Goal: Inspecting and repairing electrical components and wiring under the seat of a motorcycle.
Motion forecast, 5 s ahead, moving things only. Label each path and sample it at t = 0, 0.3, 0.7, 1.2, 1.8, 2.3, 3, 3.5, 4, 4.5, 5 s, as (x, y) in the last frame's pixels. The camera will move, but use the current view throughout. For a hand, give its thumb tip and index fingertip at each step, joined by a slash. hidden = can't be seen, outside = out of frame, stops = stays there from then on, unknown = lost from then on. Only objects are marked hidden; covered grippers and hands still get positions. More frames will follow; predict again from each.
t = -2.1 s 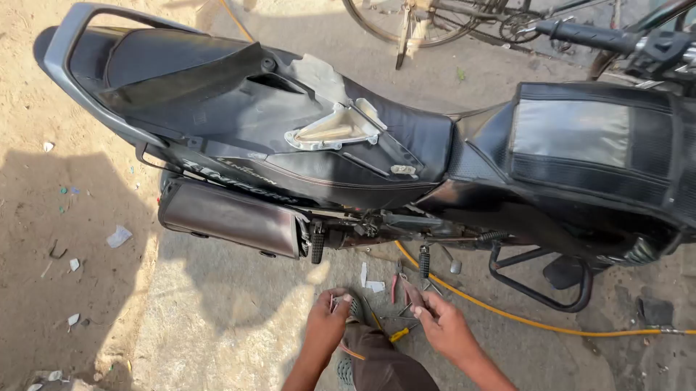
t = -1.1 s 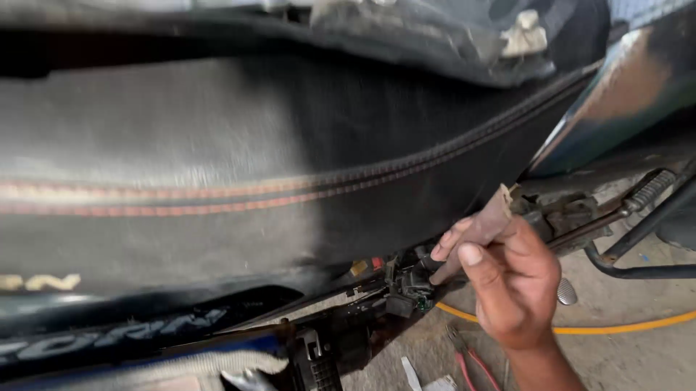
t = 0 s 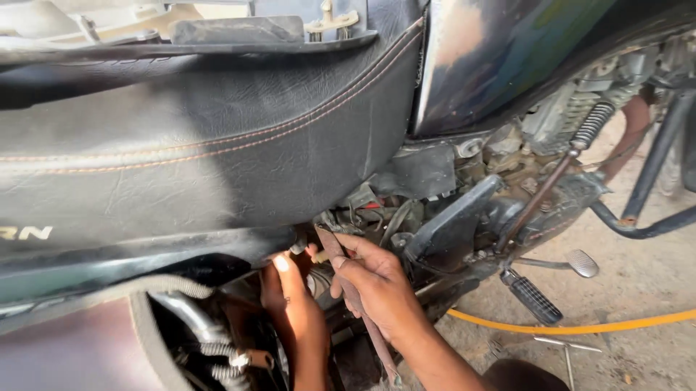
folded reddish sandpaper strip: (355, 299) (349, 312) (354, 323) (335, 287) (306, 231) (308, 204) (340, 225) (329, 243) (327, 227) (346, 234) (401, 272)
left hand: (280, 254)/(286, 238) (293, 244)/(288, 233) (296, 243)/(287, 230) (290, 245)/(296, 237) (289, 245)/(285, 241) (275, 250)/(267, 246) (288, 248)/(278, 245) (283, 253)/(277, 245) (276, 254)/(267, 241) (289, 231)/(282, 218) (296, 229)/(292, 217)
right hand: (339, 259)/(324, 237) (328, 258)/(317, 233) (325, 272)/(316, 250) (309, 242)/(313, 214) (275, 236)/(276, 229) (287, 220)/(317, 233) (304, 237)/(305, 221) (288, 237)/(285, 243) (293, 248)/(285, 232) (307, 218)/(319, 234) (371, 226)/(375, 242)

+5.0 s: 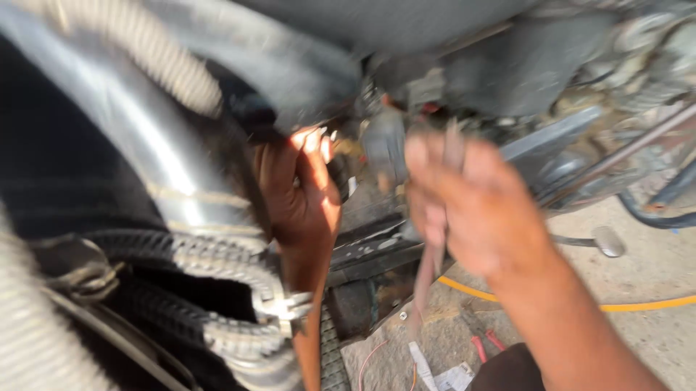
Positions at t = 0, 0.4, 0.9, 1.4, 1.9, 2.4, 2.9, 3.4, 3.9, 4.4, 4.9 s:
folded reddish sandpaper strip: (439, 223) (454, 273) (447, 253) (426, 283) (419, 282) (424, 277) (419, 241) (390, 213) (376, 272) (374, 277) (362, 284)
small black relay with metal prongs: hidden (381, 232) (375, 244) (395, 255) (407, 263) (397, 259) (382, 236) (390, 243) (410, 265) (402, 277) (391, 295)
left hand: (305, 158)/(303, 142) (394, 231)/(391, 208) (347, 209)/(374, 229) (372, 216)/(391, 243) (378, 224)/(399, 245) (384, 215)/(409, 212) (370, 198)/(399, 218) (376, 208)/(401, 216) (377, 212)/(394, 210) (373, 226)/(385, 220) (371, 226)/(381, 224)
right hand: (412, 161)/(409, 183) (427, 242)/(414, 214) (431, 257)/(427, 233) (419, 252)/(402, 238) (421, 235)/(404, 219) (429, 239)/(418, 214) (410, 252)/(420, 223) (386, 257)/(403, 235) (430, 258)/(402, 240) (398, 291)/(396, 245) (389, 302)/(383, 256)

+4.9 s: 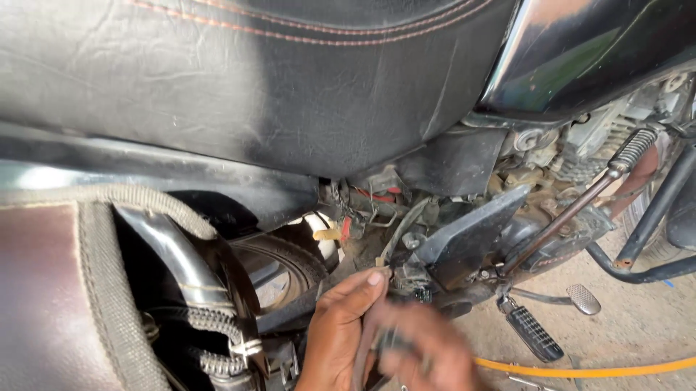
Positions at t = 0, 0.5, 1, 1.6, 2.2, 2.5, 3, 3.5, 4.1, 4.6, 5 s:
folded reddish sandpaper strip: (368, 331) (365, 334) (374, 330) (369, 330) (376, 328) (375, 327) (371, 338) (371, 341) (373, 331) (392, 303) (399, 292)
small black relay with metal prongs: (394, 342) (385, 367) (406, 318) (391, 349) (414, 300) (397, 348) (401, 341) (407, 331) (422, 309) (427, 304) (431, 299)
left hand: (374, 275)/(385, 273) (371, 274)/(380, 270) (379, 278)/(391, 274) (380, 276)/(388, 270) (384, 280)/(392, 275) (386, 281)/(392, 275) (388, 286)/(395, 283) (382, 287)/(392, 285) (374, 275)/(387, 269) (398, 297)/(407, 276) (398, 304)/(378, 271)
right hand: (392, 349)/(386, 304) (387, 357)/(381, 311) (432, 297)/(389, 304) (410, 330)/(402, 308) (409, 329)/(406, 304) (409, 335)/(405, 309) (398, 335)/(408, 304) (405, 338)/(405, 310) (420, 325)/(415, 294) (428, 323)/(420, 282) (428, 316)/(425, 278)

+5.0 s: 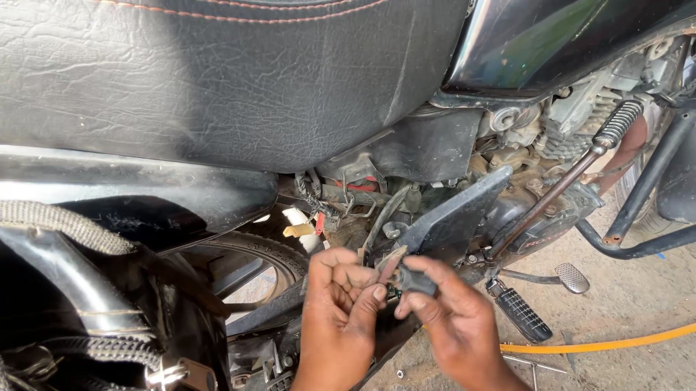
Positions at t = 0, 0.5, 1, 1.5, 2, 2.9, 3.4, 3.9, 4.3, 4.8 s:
folded reddish sandpaper strip: (383, 277) (386, 277) (401, 265) (399, 273) (399, 267) (386, 261) (397, 266) (396, 260) (389, 261) (388, 254)
small black relay with metal prongs: (416, 281) (410, 291) (435, 261) (443, 249) (433, 262) (427, 268) (428, 262) (425, 257) (415, 266) (414, 260)
left hand: (383, 289)/(361, 257) (383, 288)/(354, 264) (395, 289)/(403, 276) (396, 287)/(403, 270) (392, 282)/(396, 276) (382, 283)/(383, 266) (393, 289)/(398, 262) (390, 284)/(394, 250) (389, 284)/(392, 251) (385, 279)/(390, 248)
right hand: (415, 298)/(410, 260) (412, 293)/(412, 262) (425, 276)/(431, 244) (424, 268)/(429, 243) (418, 280)/(420, 255) (430, 274)/(416, 257) (424, 273)/(411, 260) (420, 262)/(408, 252) stops

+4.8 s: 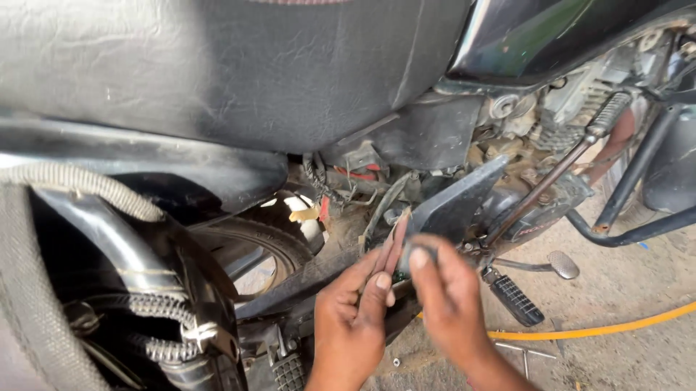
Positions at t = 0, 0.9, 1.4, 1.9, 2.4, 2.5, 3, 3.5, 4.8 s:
folded reddish sandpaper strip: (391, 252) (397, 260) (396, 262) (389, 254) (408, 237) (395, 223) (395, 241) (401, 247) (379, 238)
small black relay with metal prongs: (418, 257) (427, 256) (425, 260) (408, 280) (438, 237) (411, 272) (417, 262) (433, 247) (409, 258)
left hand: (390, 277)/(393, 245) (392, 281)/(397, 250) (389, 282)/(397, 246) (385, 276)/(388, 240) (393, 289)/(396, 255) (380, 278)/(385, 246) (389, 279)/(399, 264) (392, 280)/(394, 246) (381, 273)/(374, 240)
right hand: (421, 258)/(410, 248) (428, 250)/(417, 241) (430, 253)/(418, 241) (413, 269)/(404, 255) (432, 245)/(423, 232) (420, 262)/(412, 246) (419, 258)/(412, 240) (435, 247)/(426, 234) (411, 276)/(409, 247)

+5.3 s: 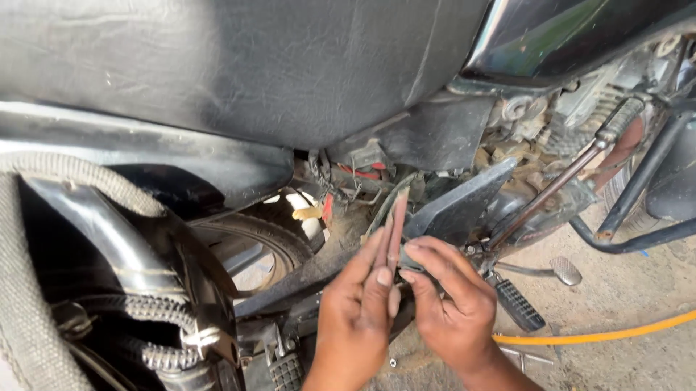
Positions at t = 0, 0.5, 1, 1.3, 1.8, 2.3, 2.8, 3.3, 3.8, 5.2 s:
folded reddish sandpaper strip: (390, 239) (391, 239) (389, 246) (385, 246) (386, 244) (380, 241) (385, 245) (390, 245) (392, 245) (365, 256)
small black relay with metal prongs: (412, 258) (410, 255) (403, 281) (401, 276) (408, 286) (398, 271) (413, 254) (418, 250) (413, 258) (432, 315)
left hand: (387, 273)/(386, 234) (383, 273)/(388, 235) (381, 267)/(385, 231) (378, 266)/(382, 231) (378, 269)/(382, 237) (370, 263)/(373, 228) (375, 273)/(380, 238) (380, 275)/(387, 243) (384, 276)/(379, 237) (390, 301)/(381, 281)
right hand: (407, 275)/(410, 252) (413, 276)/(407, 254) (407, 277)/(403, 262) (412, 278)/(402, 259) (413, 280)/(407, 265) (408, 281)/(402, 264) (416, 262)/(410, 245) (418, 261)/(414, 243) (417, 264)/(416, 246) (457, 315)/(409, 288)

